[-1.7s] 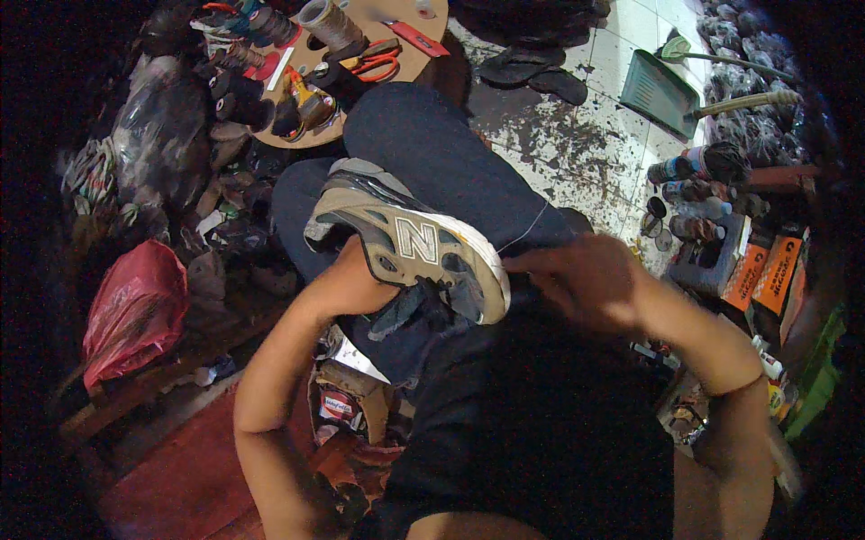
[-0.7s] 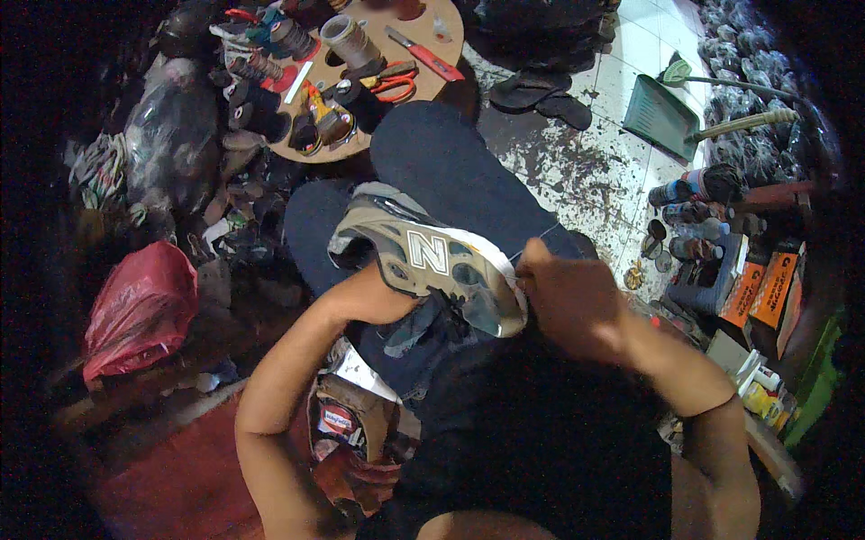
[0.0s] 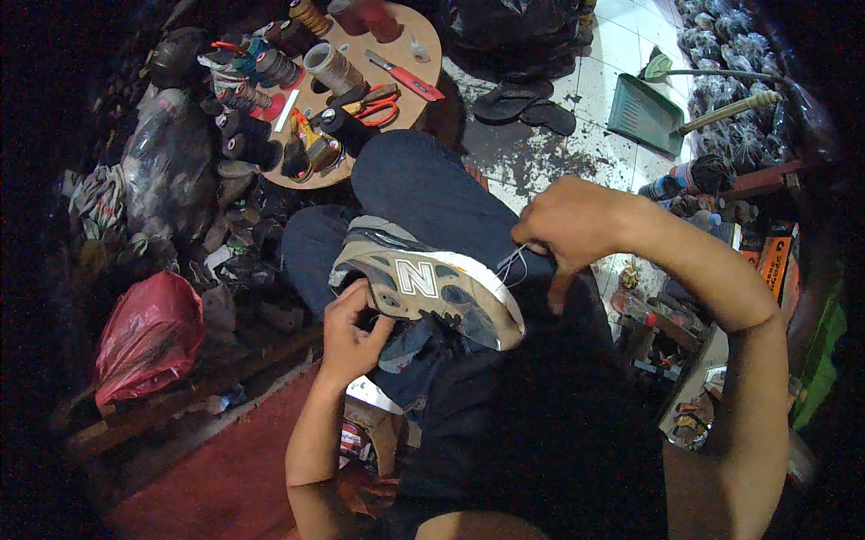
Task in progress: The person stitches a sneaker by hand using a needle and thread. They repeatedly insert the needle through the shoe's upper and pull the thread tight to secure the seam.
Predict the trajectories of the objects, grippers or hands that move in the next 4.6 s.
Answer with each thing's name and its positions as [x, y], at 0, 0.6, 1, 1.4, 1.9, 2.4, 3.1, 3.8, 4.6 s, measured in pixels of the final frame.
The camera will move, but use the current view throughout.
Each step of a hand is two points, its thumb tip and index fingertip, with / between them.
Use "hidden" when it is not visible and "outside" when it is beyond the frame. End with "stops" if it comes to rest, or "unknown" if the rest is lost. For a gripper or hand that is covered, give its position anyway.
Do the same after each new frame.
yellow-handled stitching awl: [530, 243] [540, 292] [521, 278] [517, 261] [519, 261] [536, 307] [533, 304] [558, 278] [583, 250]
white stitching thread: [512, 266] [376, 322] [506, 270] [356, 316] [333, 316] [524, 264] [525, 262] [529, 256] [538, 269]
left hand: [391, 313]/[387, 306] [334, 315]/[329, 314] [393, 312]/[383, 302] [330, 322]/[312, 344] [291, 322]/[284, 339] [358, 316]/[357, 307] [395, 306]/[412, 285] [421, 312]/[446, 301] [393, 312]/[393, 299]
right hand: [554, 307]/[557, 246] [539, 311]/[535, 292] [496, 321]/[528, 293] [487, 314]/[520, 299] [492, 309]/[514, 297] [548, 315]/[524, 295] [548, 313]/[517, 296] [510, 306]/[507, 292] [581, 303]/[602, 261]

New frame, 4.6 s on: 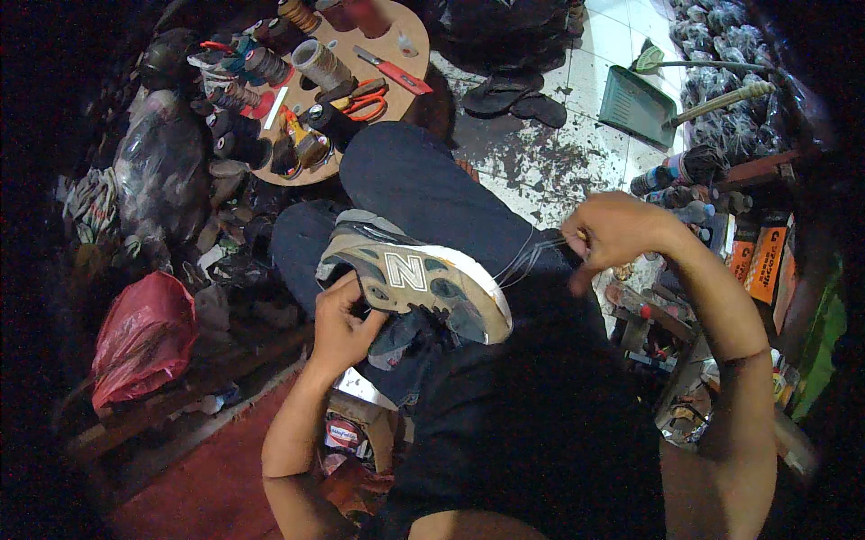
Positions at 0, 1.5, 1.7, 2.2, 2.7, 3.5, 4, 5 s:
yellow-handled stitching awl: [573, 240] [507, 261] [510, 269] [550, 278] [557, 263] [531, 289] [507, 288] [544, 230]
white stitching thread: [527, 259] [348, 313] [327, 320] [303, 334] [375, 321] [530, 260] [535, 249] [518, 258]
left hand: [382, 306]/[382, 293] [331, 315]/[309, 338] [279, 327]/[268, 352] [234, 360]/[232, 356] [350, 311]/[352, 298] [406, 306]/[430, 294] [425, 309]/[442, 293] [386, 305]/[380, 302]
right hand: [572, 294]/[593, 251] [477, 311]/[512, 295] [476, 312]/[506, 299] [517, 324]/[512, 302] [561, 272]/[548, 252] [547, 301]/[514, 292] [518, 298]/[518, 289] [559, 285]/[568, 234]

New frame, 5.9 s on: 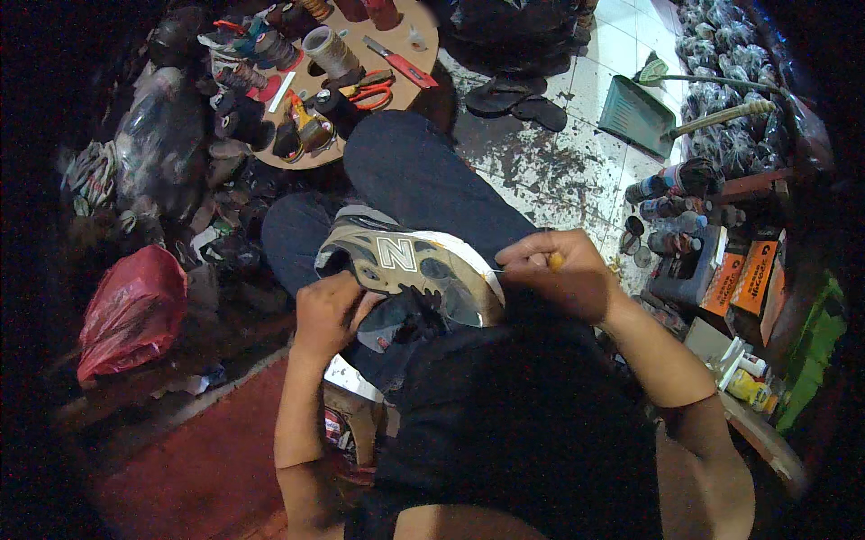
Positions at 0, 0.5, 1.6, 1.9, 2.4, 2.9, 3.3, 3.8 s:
yellow-handled stitching awl: [547, 261] [506, 266] [524, 294] [522, 286] [514, 283] [507, 281] [574, 235] [623, 199]
white stitching thread: [500, 270] [327, 302] [510, 250] [512, 254] [518, 248] [510, 255] [518, 257] [532, 258]
left hand: [378, 292]/[369, 288] [291, 317]/[283, 337] [377, 289]/[392, 267] [391, 295]/[416, 280] [404, 303]/[428, 287] [390, 299]/[405, 266] [378, 293]/[383, 275] [290, 290]/[291, 295]
right hand: [513, 277]/[521, 269] [475, 298]/[509, 284] [536, 313]/[506, 287] [536, 290]/[504, 284] [505, 299]/[500, 286] [508, 296]/[524, 278] [573, 296]/[585, 254] [670, 148]/[614, 123]

